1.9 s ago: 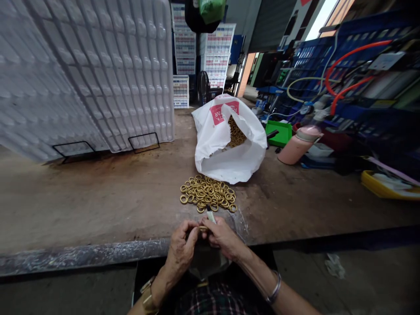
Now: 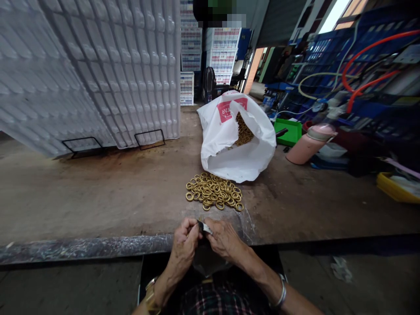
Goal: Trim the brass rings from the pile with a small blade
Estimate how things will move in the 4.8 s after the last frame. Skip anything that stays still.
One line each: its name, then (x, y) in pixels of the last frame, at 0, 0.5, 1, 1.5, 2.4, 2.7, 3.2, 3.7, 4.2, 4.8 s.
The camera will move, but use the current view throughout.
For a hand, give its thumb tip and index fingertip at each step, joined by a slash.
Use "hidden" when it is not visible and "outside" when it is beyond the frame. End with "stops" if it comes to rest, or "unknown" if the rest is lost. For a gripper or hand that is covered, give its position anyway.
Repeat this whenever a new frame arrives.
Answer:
small blade with white wrapped handle: (206, 228) (192, 203) (181, 197) (200, 209) (216, 218) (217, 227) (213, 231) (213, 217) (203, 209) (219, 212)
bunch of brass rings: hidden (181, 248) (173, 238) hidden hidden hidden hidden hidden (192, 243) hidden
brass ring: hidden hidden hidden (191, 212) (206, 227) (210, 226) (209, 225) (211, 231) hidden hidden
left hand: (200, 223)/(199, 231) (185, 226)/(192, 235) (177, 223)/(177, 223) unknown
right hand: (209, 233)/(205, 232) (197, 207)/(194, 206) (189, 202)/(187, 198) (200, 214)/(200, 216) (209, 218)/(209, 225) (217, 229)/(212, 231) (218, 236)/(211, 235) (218, 226)/(210, 220) (210, 213)/(206, 210) (209, 216)/(212, 220)

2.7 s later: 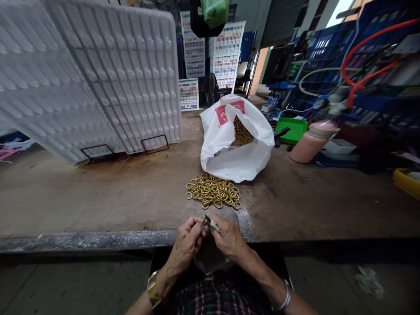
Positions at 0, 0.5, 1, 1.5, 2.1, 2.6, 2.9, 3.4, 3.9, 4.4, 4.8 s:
small blade with white wrapped handle: (213, 224) (209, 227) (210, 215) (202, 208) (214, 209) (210, 211) (210, 210) (209, 213) (203, 222) stops
brass ring: hidden hidden hidden hidden (201, 217) (198, 217) (198, 218) (198, 221) (194, 216) stops
left hand: (203, 220)/(204, 229) (205, 221)/(205, 228) (203, 225)/(205, 234) (191, 219)/(194, 222) (199, 216)/(200, 212) (197, 216)/(196, 220) (196, 215)/(197, 219) (197, 217)/(197, 226) (193, 214)/(194, 221) (193, 214)/(193, 224) (193, 217)/(192, 227)
right hand: (213, 225)/(209, 228) (214, 232)/(207, 231) (215, 223)/(208, 217) (208, 211)/(204, 208) (205, 213)/(207, 217) (200, 212)/(204, 218) (201, 211)/(204, 218) (200, 214)/(202, 219) (206, 227)/(200, 227) (207, 227)/(201, 225) (205, 228)/(200, 228)

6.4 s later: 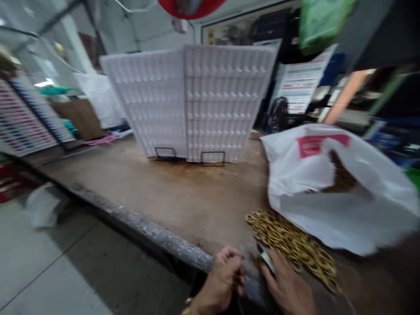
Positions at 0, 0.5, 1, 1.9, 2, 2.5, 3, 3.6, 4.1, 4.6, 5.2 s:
small blade with white wrapped handle: (265, 257) hidden hidden (290, 277) (291, 277) (296, 277) (273, 280) (284, 260) (284, 250) (296, 273) (286, 271)
bunch of brass rings: hidden (240, 273) hidden hidden hidden hidden (258, 276) (267, 297) (256, 284) (254, 279) (252, 273)
brass ring: hidden hidden hidden hidden hidden hidden hidden hidden hidden (273, 261) (268, 268)
left hand: (242, 256)/(238, 257) (252, 274)/(253, 274) (272, 281)/(275, 291) (282, 276)/(277, 285) (282, 276)/(276, 286) (278, 275)/(276, 287) (279, 273)/(274, 284) (275, 276)/(276, 290) (261, 262)/(264, 269) (267, 261)/(264, 260) (268, 270)/(268, 277)

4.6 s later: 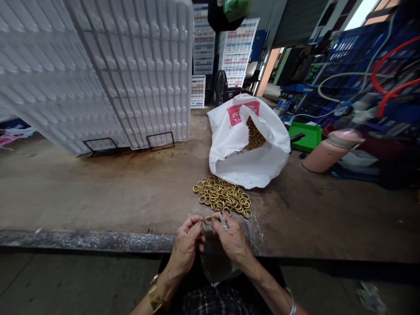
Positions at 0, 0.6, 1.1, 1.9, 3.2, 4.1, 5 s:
small blade with white wrapped handle: (223, 220) (218, 222) (217, 221) (209, 229) (220, 212) (200, 205) (217, 223)
brass ring: (208, 219) (205, 226) (205, 226) (201, 224) hidden hidden hidden
left hand: (202, 222)/(203, 221) (204, 228)/(206, 232) (204, 224)/(206, 233) (202, 222)/(202, 233) (197, 225)/(197, 230) (196, 223)/(195, 230) (205, 227)/(203, 234)
right hand: (213, 218)/(210, 223) (209, 220)/(211, 229) (209, 219)/(209, 228) (212, 234)/(207, 235) (224, 214)/(219, 213) (207, 207)/(203, 207) (208, 225)/(211, 232)

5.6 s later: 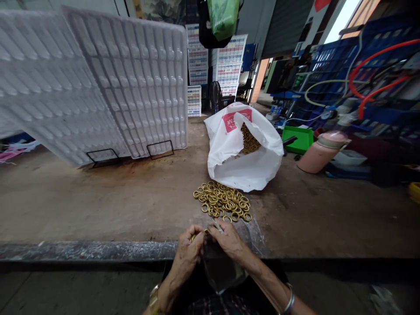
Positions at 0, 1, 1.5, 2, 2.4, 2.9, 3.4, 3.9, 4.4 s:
small blade with white wrapped handle: (219, 227) (218, 226) (218, 227) (216, 223) (212, 230) (211, 227) (212, 224) (208, 228) (212, 233)
bunch of brass rings: (193, 238) (190, 240) (191, 243) (196, 245) (193, 245) (191, 245) (190, 247) (188, 250) (193, 250)
brass ring: (206, 231) (206, 231) (205, 232) (205, 231) (202, 229) (200, 229) (201, 232) (196, 230) (199, 231)
left hand: (207, 231)/(206, 237) (205, 230)/(205, 240) (206, 232)/(207, 241) (203, 231)/(205, 239) (200, 230)/(202, 237) (198, 230)/(200, 241) (199, 234)/(200, 243) (192, 232)/(196, 235) (198, 232)/(200, 236)
right hand: (210, 227)/(212, 234) (210, 227)/(212, 235) (208, 227)/(210, 234) (207, 225)/(207, 232) (209, 229)/(208, 237) (215, 233)/(209, 234) (215, 230)/(210, 230) (199, 228)/(196, 235) (203, 231)/(207, 241)

